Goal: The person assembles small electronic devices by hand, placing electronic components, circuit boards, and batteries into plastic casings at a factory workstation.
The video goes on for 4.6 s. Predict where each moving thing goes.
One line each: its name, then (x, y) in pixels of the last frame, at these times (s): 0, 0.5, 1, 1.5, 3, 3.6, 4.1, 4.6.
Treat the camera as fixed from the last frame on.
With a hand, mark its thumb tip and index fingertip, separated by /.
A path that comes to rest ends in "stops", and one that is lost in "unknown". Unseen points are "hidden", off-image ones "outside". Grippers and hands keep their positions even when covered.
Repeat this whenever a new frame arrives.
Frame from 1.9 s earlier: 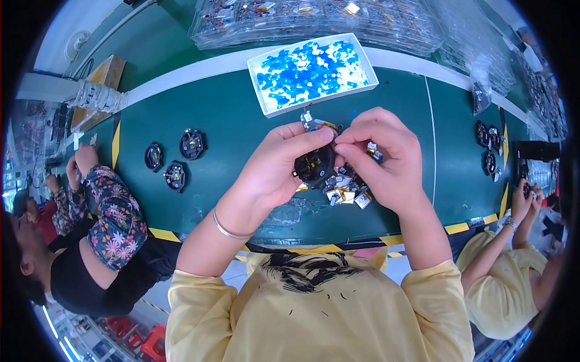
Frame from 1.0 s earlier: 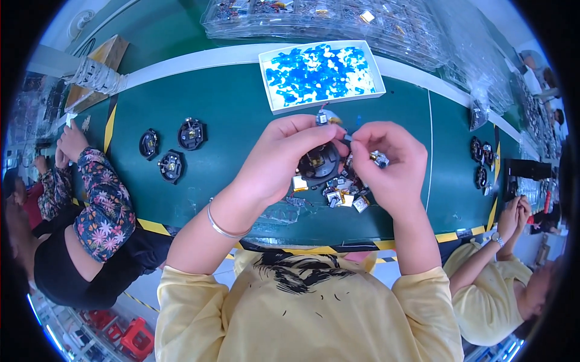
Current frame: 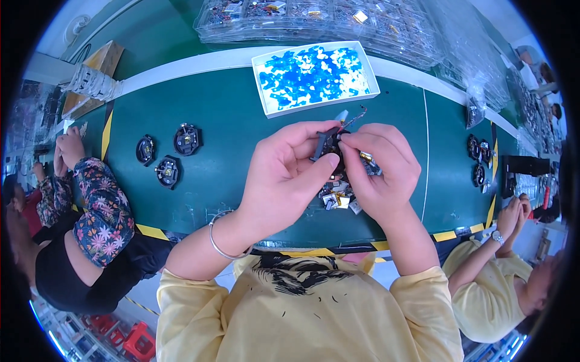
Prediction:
black round plastic casing: (330, 150) (310, 149) (320, 154) (455, 169) (464, 172) stops
circuit board with wired battery: (345, 119) (329, 119) (345, 131) hidden hidden hidden hidden hidden
circuit board with wired battery: hidden hidden hidden (324, 165) (339, 153) (337, 151) (325, 152) (321, 139)
left hand: (331, 156)/(339, 122) (321, 134)/(325, 126) (333, 144)/(338, 138) (310, 162)/(305, 150) (335, 158)/(331, 119) (328, 163)/(340, 152) (326, 159)/(337, 142) (321, 149)/(321, 136)
right hand: (349, 146)/(351, 140) (364, 139)/(356, 131) (355, 136)/(352, 125) (456, 124)/(462, 118) (348, 146)/(338, 131) (352, 146)/(347, 137) (353, 138)/(350, 126) (375, 91)/(371, 65)

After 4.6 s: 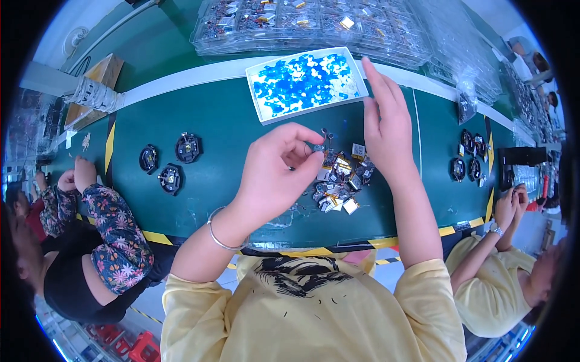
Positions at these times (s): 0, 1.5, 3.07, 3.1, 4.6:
black round plastic casing: (188, 148) (326, 154) (319, 159) (319, 160) (316, 171)
circuit board with wired battery: (317, 148) (366, 177) (359, 171) (359, 171) (341, 144)
left hand: (317, 158)/(317, 146) (323, 157)/(337, 129) (319, 160)/(332, 140) (319, 160)/(333, 141) (320, 154)/(330, 149)
right hand: (368, 99)/(364, 74) (349, 161)/(357, 160) (343, 163)/(346, 154) (343, 164)/(346, 153) (349, 151)/(346, 130)

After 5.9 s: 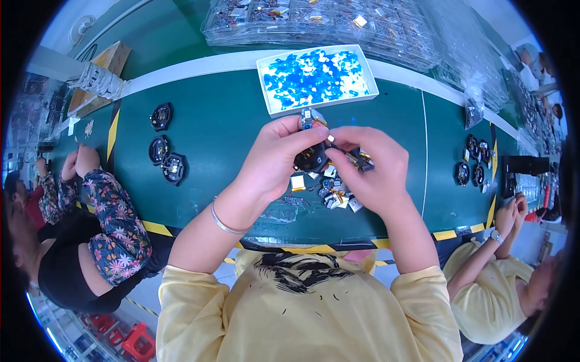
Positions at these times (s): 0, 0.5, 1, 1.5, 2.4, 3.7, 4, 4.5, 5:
black round plastic casing: (311, 155) (326, 151) (327, 152) (316, 153) hidden (455, 149) stops
circuit board with wired battery: (310, 119) (341, 119) (338, 117) (331, 120) hidden (463, 139) stops
circuit board with wired battery: (298, 183) (298, 183) (298, 183) (298, 183) (314, 168) (339, 157) (358, 161) (354, 161) (333, 156)
left hand: (322, 129)/(325, 128) (327, 147)/(339, 125) (327, 144)/(336, 124) (325, 138)/(332, 135) (298, 199)/(292, 194) (331, 164)/(333, 164) (329, 161)/(331, 163) (326, 163)/(330, 164) (302, 124)/(320, 121)
right hand: (334, 150)/(337, 139) (347, 152)/(347, 143) (344, 144)/(342, 138) (349, 131)/(342, 122) (418, 116)/(423, 107) (339, 155)/(331, 143) (345, 154)/(345, 146) (345, 153)/(347, 151) (332, 144)/(329, 120)

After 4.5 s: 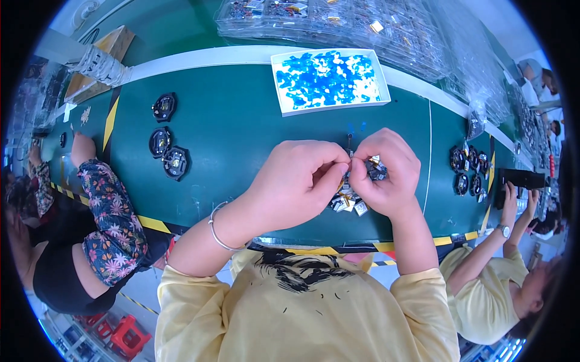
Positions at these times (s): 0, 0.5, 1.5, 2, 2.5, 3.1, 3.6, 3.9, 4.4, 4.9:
black round plastic casing: (164, 107) (164, 107) (336, 156) (337, 156) (334, 157) (341, 164) (341, 164) (338, 166) stops
circuit board with wired battery: (370, 167) (347, 160) (388, 160) (375, 163) (380, 167) (369, 181) (377, 187) (374, 184) (376, 186) (369, 184)
left hand: (339, 166)/(342, 167) (318, 126)/(334, 123) (336, 141)/(348, 126) (338, 155)/(356, 134) (338, 154)/(350, 140) (345, 168)/(360, 148) (339, 165)/(356, 148) (337, 166)/(353, 151) (335, 168)/(351, 156) (338, 171)/(352, 157)
right hand: (358, 158)/(361, 156) (344, 148)/(344, 124) (375, 159)/(378, 149) (358, 163)/(365, 155) (369, 166)/(371, 160) (358, 165)/(364, 163) (363, 173)/(368, 170) (360, 171)/(365, 167) (363, 175)/(367, 170) (355, 170)/(361, 166)

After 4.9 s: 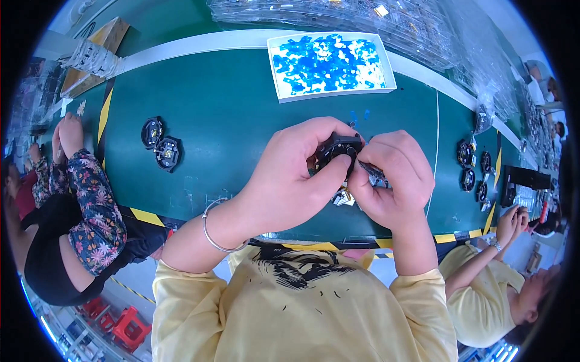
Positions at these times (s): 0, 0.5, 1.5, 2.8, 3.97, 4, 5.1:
black round plastic casing: (338, 157) (327, 140) (343, 152) (335, 154) (342, 158) stops
circuit board with wired battery: (374, 174) (370, 153) (379, 151) (376, 135) (351, 118) (351, 118) (335, 114)
left hand: (339, 161)/(355, 145) (343, 135)/(348, 129) (338, 154)/(356, 120) (338, 142)/(352, 130) (365, 135)/(365, 136) (365, 134)/(365, 134) (356, 122)/(356, 129)
right hand: (358, 160)/(365, 155) (352, 150)/(360, 133) (355, 149)/(362, 140) (387, 151)/(375, 128) (376, 149)/(383, 145) (375, 150)/(382, 147) (364, 143)/(367, 134)

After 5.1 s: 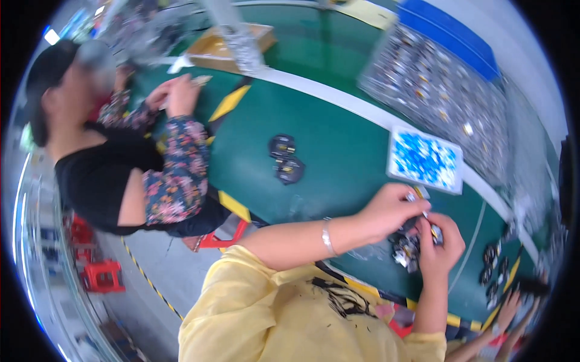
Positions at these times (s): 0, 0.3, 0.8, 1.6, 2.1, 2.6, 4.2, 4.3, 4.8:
black round plastic casing: (410, 224) (426, 220) (438, 217) (437, 213) (429, 209) (473, 243) (486, 250) stops
circuit board with wired battery: (417, 195) (430, 197) (448, 198) (446, 195) (439, 191) (485, 233) (491, 237) stops
circuit board with wired battery: hidden hidden hidden hidden hidden (402, 223) (422, 221) (422, 217) (420, 228)
left hand: (428, 204)/(425, 209) (416, 210)/(424, 208) (419, 215)/(427, 205) (419, 217)/(428, 202) (417, 204)/(417, 201) (399, 204)/(409, 198) (425, 216)/(427, 212) (423, 206)/(425, 204) (425, 227)/(429, 222)
right hand: (427, 220)/(431, 215) (433, 216)/(437, 211) (433, 224)/(440, 219) (431, 223)/(434, 216) (439, 214)/(437, 203) (484, 233)/(486, 232) (432, 220)/(438, 206) (429, 223)/(434, 205) (438, 224)/(436, 220)

